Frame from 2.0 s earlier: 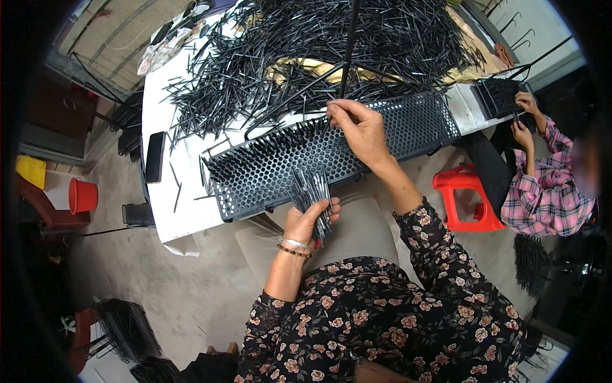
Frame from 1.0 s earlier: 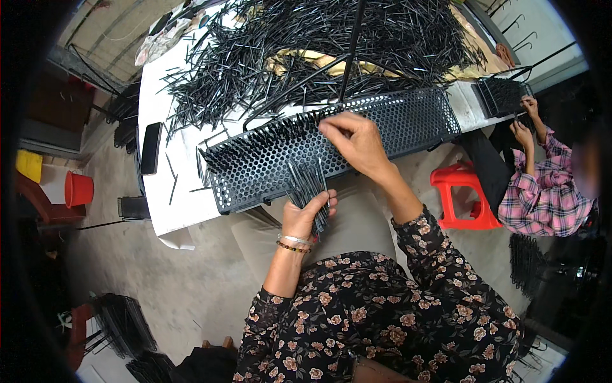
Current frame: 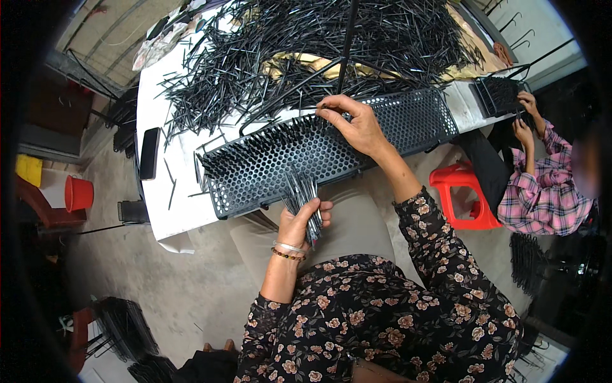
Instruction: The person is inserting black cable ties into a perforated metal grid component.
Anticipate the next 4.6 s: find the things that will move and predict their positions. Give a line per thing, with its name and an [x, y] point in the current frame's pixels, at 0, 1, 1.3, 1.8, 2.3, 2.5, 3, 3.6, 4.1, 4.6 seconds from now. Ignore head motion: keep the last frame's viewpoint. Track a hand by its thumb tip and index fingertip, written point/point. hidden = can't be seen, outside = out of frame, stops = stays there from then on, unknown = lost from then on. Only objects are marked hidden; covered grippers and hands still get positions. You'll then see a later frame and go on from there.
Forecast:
bundle of black cable ties: [305, 200] [304, 202] [304, 202] [303, 204] [302, 205] [305, 205] [300, 206] [272, 212] [241, 221] [245, 221]
few black cable ties: hidden hidden hidden hidden hidden hidden hidden [283, 200] [234, 176] [203, 177]
left hand: [316, 200]/[318, 199] [317, 207]/[319, 206] [318, 207]/[319, 205] [317, 211]/[316, 207] [316, 214]/[316, 208] [318, 207]/[323, 206] [311, 206]/[317, 200] [286, 212]/[292, 204] [253, 218]/[260, 214] [257, 218]/[262, 214]
right hand: [324, 113]/[321, 105] [323, 127]/[319, 116] [323, 124]/[320, 114] [320, 128]/[319, 119] [314, 138]/[309, 132] [315, 120]/[314, 111] [300, 139]/[301, 131] [276, 187]/[281, 191] [229, 153]/[228, 148] [204, 173]/[199, 166]

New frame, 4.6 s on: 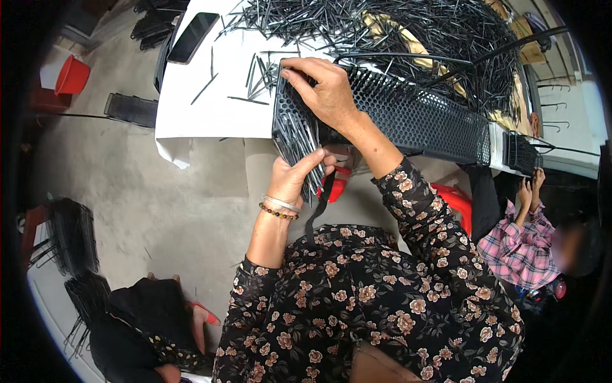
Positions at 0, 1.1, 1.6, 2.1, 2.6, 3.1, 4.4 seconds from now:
bundle of black cable ties: [300, 148] [302, 149] [307, 149] [311, 151] [314, 155] [313, 154] [326, 154]
few black cable ties: hidden [325, 129] [307, 75] [315, 75] [302, 76] hidden hidden
left hand: [320, 150]/[323, 148] [319, 143]/[321, 134] [322, 146]/[326, 145] [325, 150]/[330, 147] [331, 153]/[335, 151] [330, 154]/[335, 153] [341, 153]/[343, 148]
right hand: [286, 75]/[285, 65] [321, 108]/[317, 108] [310, 67]/[309, 59] [320, 67]/[317, 60] [309, 72]/[306, 64] [303, 91]/[300, 81] [386, 96]/[383, 92]

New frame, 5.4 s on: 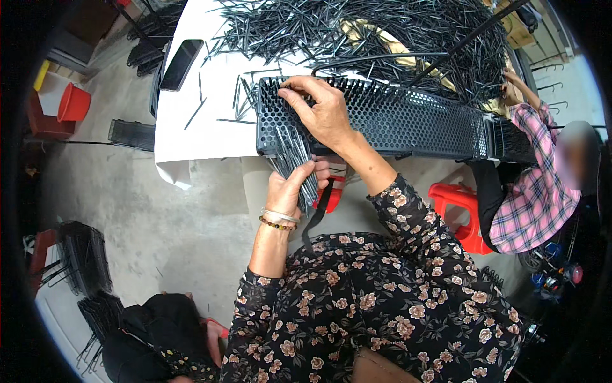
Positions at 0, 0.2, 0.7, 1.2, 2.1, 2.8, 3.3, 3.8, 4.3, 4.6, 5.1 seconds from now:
bundle of black cable ties: [295, 163] [294, 162] [295, 163] [295, 163] [298, 164] [297, 163] [299, 164] [301, 165] [301, 164] [302, 164] [310, 165]
few black cable ties: hidden hidden hidden [319, 148] [306, 95] [299, 99] hidden hidden hidden hidden hidden
few black cable ties: hidden hidden hidden hidden hidden hidden hidden [325, 137] [326, 91] [319, 99] [321, 100]
right hand: [284, 95]/[288, 85] [285, 100]/[285, 92] [298, 97]/[296, 88] [316, 121]/[315, 121] [310, 91]/[310, 85] [305, 100]/[303, 92] [302, 108]/[301, 100] [328, 120]/[326, 118] [330, 89]/[332, 81] [323, 99]/[325, 90] [325, 105]/[326, 91]

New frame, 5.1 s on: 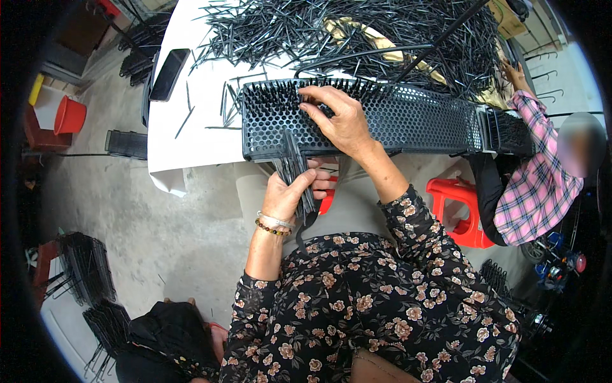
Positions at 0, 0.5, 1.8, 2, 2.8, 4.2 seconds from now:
bundle of black cable ties: [295, 168] [296, 167] [313, 166] [314, 167] [318, 163] [324, 166]
left hand: [313, 170]/[316, 163] [312, 167]/[315, 163] [328, 162]/[332, 161] [330, 166]/[334, 161] [331, 165]/[337, 163] [338, 169]/[342, 169]
right hand: [306, 106]/[306, 92] [306, 107]/[307, 101] [338, 79]/[334, 74] [324, 82]/[321, 76] [320, 87]/[318, 82] [331, 126]/[328, 128]

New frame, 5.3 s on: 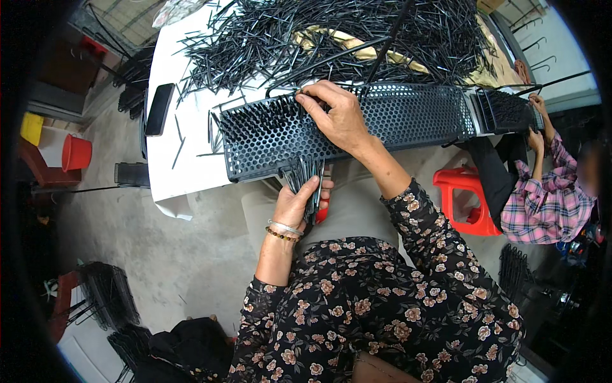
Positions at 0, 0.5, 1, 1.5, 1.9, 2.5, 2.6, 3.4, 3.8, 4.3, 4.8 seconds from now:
bundle of black cable ties: [305, 181] [305, 181] [304, 180] [306, 178] [304, 174] [305, 173] [301, 174] [303, 169] stops
few black cable ties: hidden hidden hidden hidden hidden [323, 166] [329, 146] [306, 108] hidden hidden hidden
right hand: [302, 99]/[305, 93] [303, 102]/[304, 97] [299, 113]/[299, 104] [307, 115]/[304, 107] [312, 117]/[313, 113] [323, 144]/[322, 147] [335, 122]/[331, 118] [311, 109]/[311, 101] [322, 111]/[320, 104] [323, 147]/[326, 139] [329, 98]/[328, 90]

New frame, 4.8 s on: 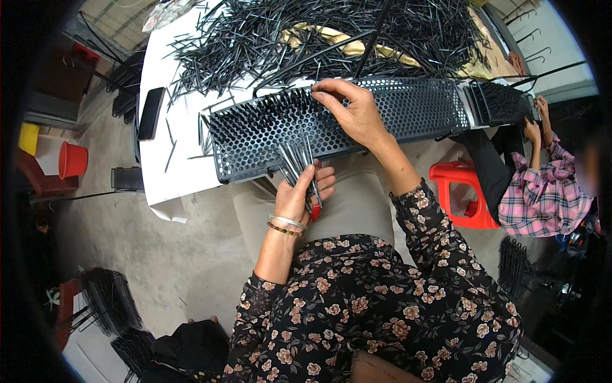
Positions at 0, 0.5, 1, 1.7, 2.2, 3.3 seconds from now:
right hand: [321, 95]/[319, 87] [318, 99]/[315, 91] [316, 107]/[313, 94] [327, 150]/[316, 141] [327, 197]/[315, 194] [280, 111]/[275, 93]

